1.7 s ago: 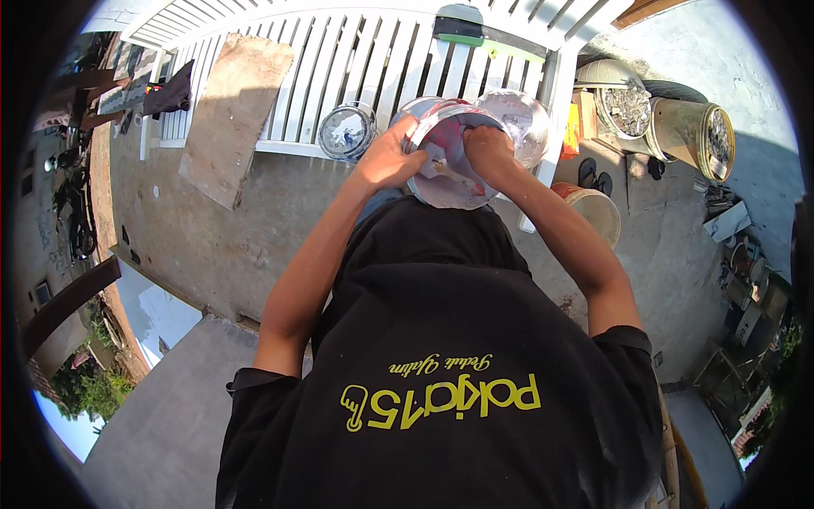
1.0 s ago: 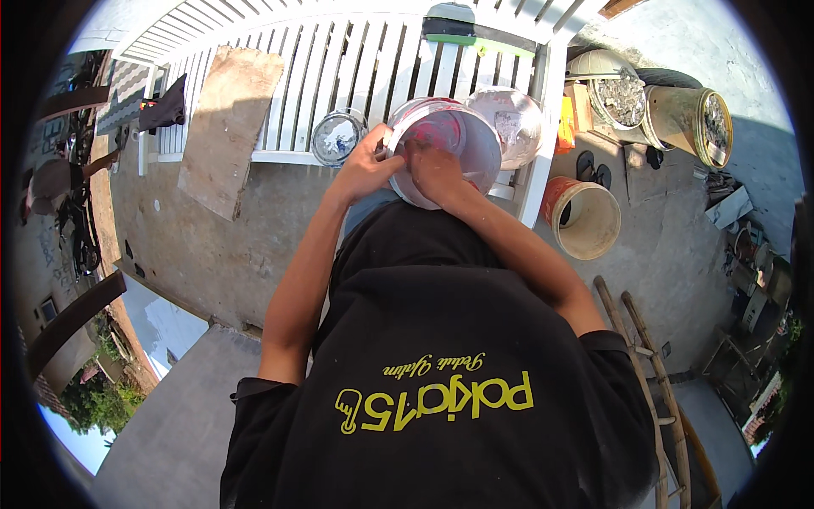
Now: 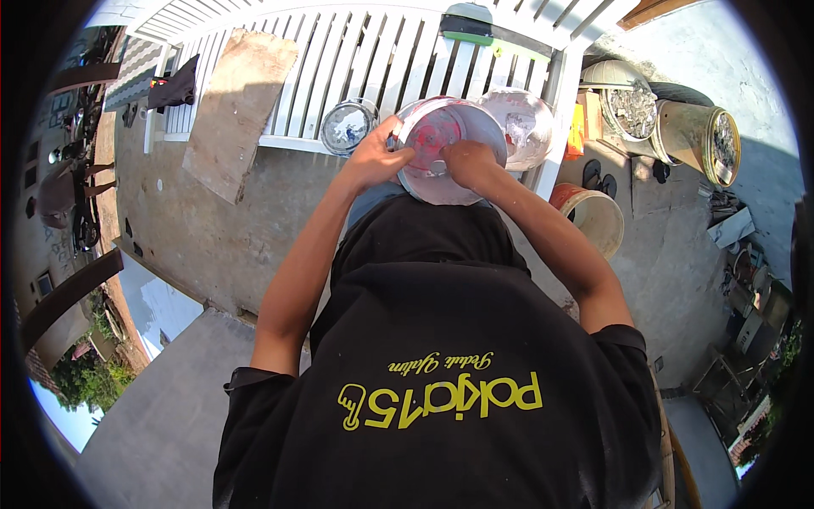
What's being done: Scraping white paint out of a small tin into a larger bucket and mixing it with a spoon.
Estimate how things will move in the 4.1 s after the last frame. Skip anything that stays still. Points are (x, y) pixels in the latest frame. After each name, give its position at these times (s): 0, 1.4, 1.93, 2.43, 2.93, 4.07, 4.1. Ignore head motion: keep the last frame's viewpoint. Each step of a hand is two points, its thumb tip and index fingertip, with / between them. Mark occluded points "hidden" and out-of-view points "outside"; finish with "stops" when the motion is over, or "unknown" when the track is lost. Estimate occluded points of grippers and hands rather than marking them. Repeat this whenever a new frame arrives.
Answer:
white bucket with red stains: (452, 153) (459, 151) (460, 147) (455, 151) (455, 149) (438, 139) (436, 139)
white plastic spoon: (438, 167) (436, 159) (434, 160) (432, 161) (452, 142) (437, 157) (437, 155)
left hand: (414, 150)/(414, 138) (421, 149)/(424, 129) (424, 148)/(428, 126) (418, 151)/(421, 133) (417, 152)/(420, 132) (419, 160)/(402, 157) (419, 160)/(403, 156)
right hand: (454, 165)/(447, 161) (451, 155)/(445, 153) (447, 156)/(444, 154) (444, 154)/(440, 150) (440, 159)/(437, 158) (456, 176)/(453, 180) (455, 176)/(452, 179)

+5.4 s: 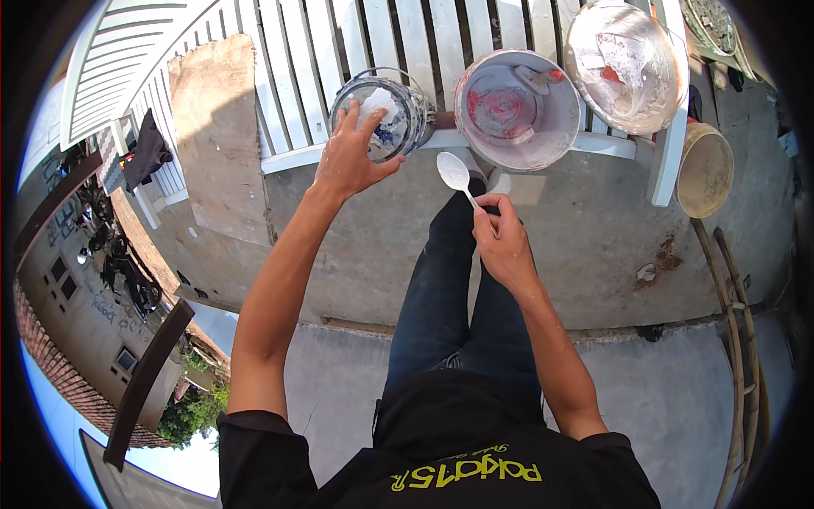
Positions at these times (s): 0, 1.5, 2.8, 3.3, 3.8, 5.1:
white plastic spoon: (458, 177) (395, 188) (393, 181) (394, 175) (408, 179) (403, 180)
left hand: (398, 159)/(385, 108) (365, 148)/(380, 96) (364, 152)/(395, 93) (362, 157)/(386, 93) (376, 157)/(390, 91) (351, 155)/(420, 95)
right hand: (478, 212)/(478, 208) (396, 214)/(400, 206) (392, 203)/(392, 198) (406, 201)/(403, 196) (416, 200)/(414, 200) (408, 205)/(400, 207)

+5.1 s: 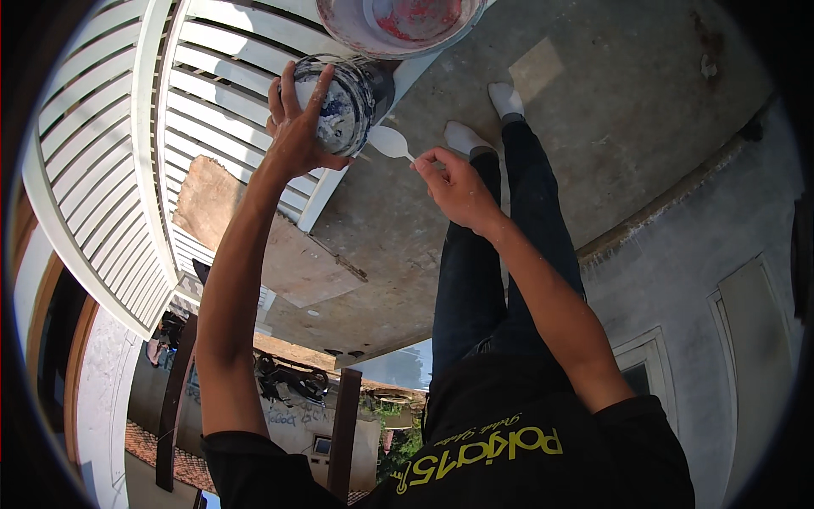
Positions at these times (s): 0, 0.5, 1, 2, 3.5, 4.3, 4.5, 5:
white plastic spoon: (393, 145) (398, 107) (401, 106) (391, 118) (398, 105) (388, 100) (391, 105) (466, 159)
left hand: (341, 164)/(333, 68) (375, 144)/(315, 64) (375, 148)/(311, 67) (365, 157)/(305, 74) (373, 153)/(321, 72) (374, 152)/(325, 72) (376, 151)/(328, 71) (371, 158)/(325, 77)
right hand: (417, 163)/(416, 171) (429, 126)/(432, 127) (435, 107)/(431, 116) (414, 110)/(417, 119) (430, 120)/(429, 120) (394, 149)/(391, 140) (400, 145)/(397, 140) (494, 180)/(499, 184)

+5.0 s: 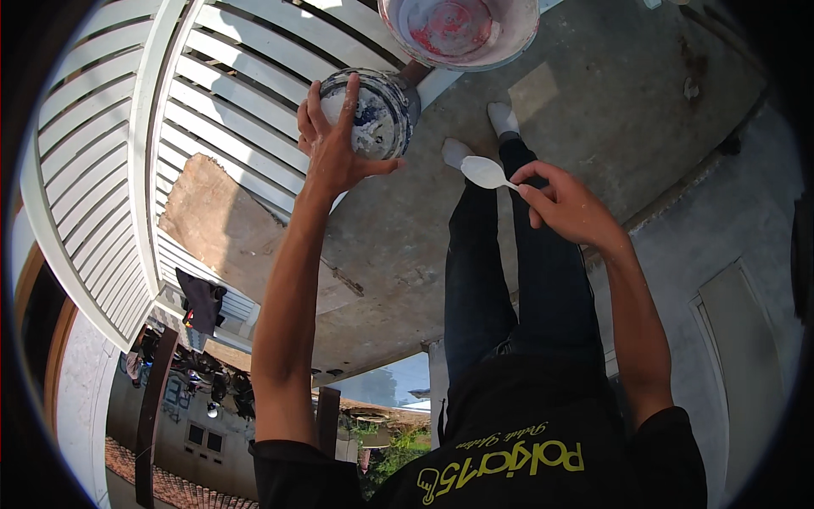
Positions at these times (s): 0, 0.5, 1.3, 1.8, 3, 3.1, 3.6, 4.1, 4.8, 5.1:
white plastic spoon: (488, 174) (449, 7) (444, 13) stops
small paint-splattered tin: (369, 116) (369, 111) (354, 118) (360, 111) (430, 126) (431, 126) (432, 126) (432, 124) (426, 118) (425, 119)
left hand: (392, 168)/(360, 80) (402, 157)/(353, 85) (405, 154)/(351, 87) (407, 150)/(349, 88) (438, 159)/(434, 138) (442, 159)/(441, 137) (434, 145)/(426, 108) (446, 151)/(440, 115) (440, 156)/(430, 147) (436, 150)/(426, 140)
right hand: (521, 194)/(521, 198) (479, 13)/(483, 14) (365, 81)/(376, 97) (386, 87)/(386, 94) (455, 147)/(497, 124) (447, 150)/(500, 120) (443, 134)/(496, 104) (451, 125)/(491, 101) (461, 98)/(474, 95) (460, 95)/(477, 93)

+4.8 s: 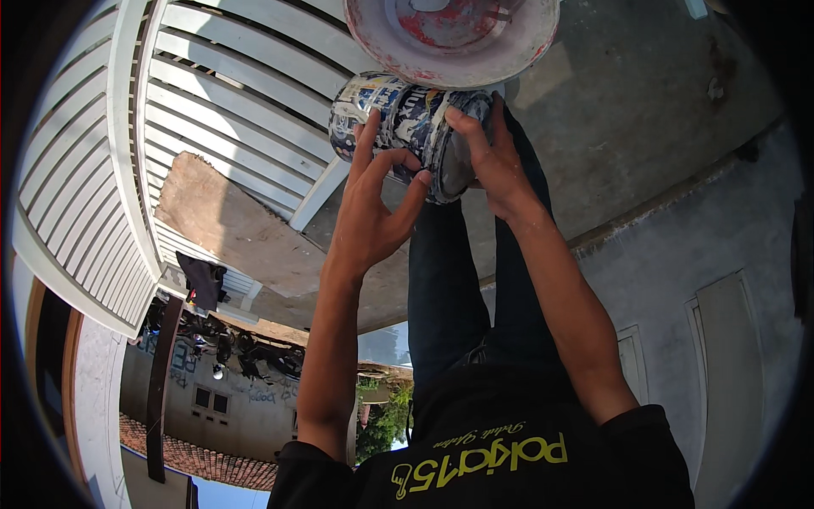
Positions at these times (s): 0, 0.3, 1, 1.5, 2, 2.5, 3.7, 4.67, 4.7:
white plastic spoon: (432, 4) (432, 4) (432, 4) (432, 4) (432, 4) (432, 4) (432, 4) (482, 8) (483, 10)
small paint-splattered tin: (412, 131) (411, 132) (387, 119) (334, 128) (334, 119) (332, 115) (318, 118) (347, 111) (348, 111)
left hand: (426, 179)/(416, 165) (421, 172)/(411, 158) (400, 154)/(382, 126) (318, 121)/(309, 94) (273, 106)/(290, 97) (265, 107)/(283, 103) (288, 118)/(283, 103) (381, 165)/(386, 73) (381, 169)/(394, 76)
right hand: (452, 114)/(472, 96) (451, 109)/(475, 93) (433, 120)/(461, 126) (307, 114)/(300, 96) (270, 108)/(278, 98) (268, 106)/(275, 101) (299, 71)/(312, 60) (497, 16)/(495, 7) (497, 12)/(494, 0)

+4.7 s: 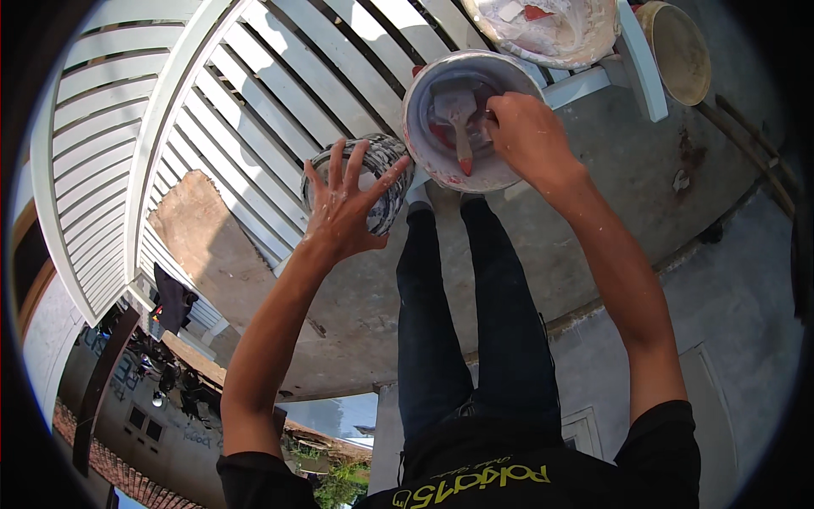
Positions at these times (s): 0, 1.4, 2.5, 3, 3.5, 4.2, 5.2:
white plastic spoon: (483, 120) (433, 195) (416, 204) (419, 196) (413, 195) (414, 196) (410, 185)
left hand: (376, 237)/(404, 162) (390, 235)/(334, 143) (360, 235)/(351, 137) (361, 234)/(357, 138) (368, 229)/(359, 136) (370, 230)/(364, 137) (375, 227)/(365, 135)
right hand: (494, 123)/(493, 113) (480, 200)/(479, 186) (435, 249)/(435, 231) (435, 238)/(440, 241) (404, 237)/(411, 237) (412, 236)/(415, 236) (397, 224)/(401, 227)

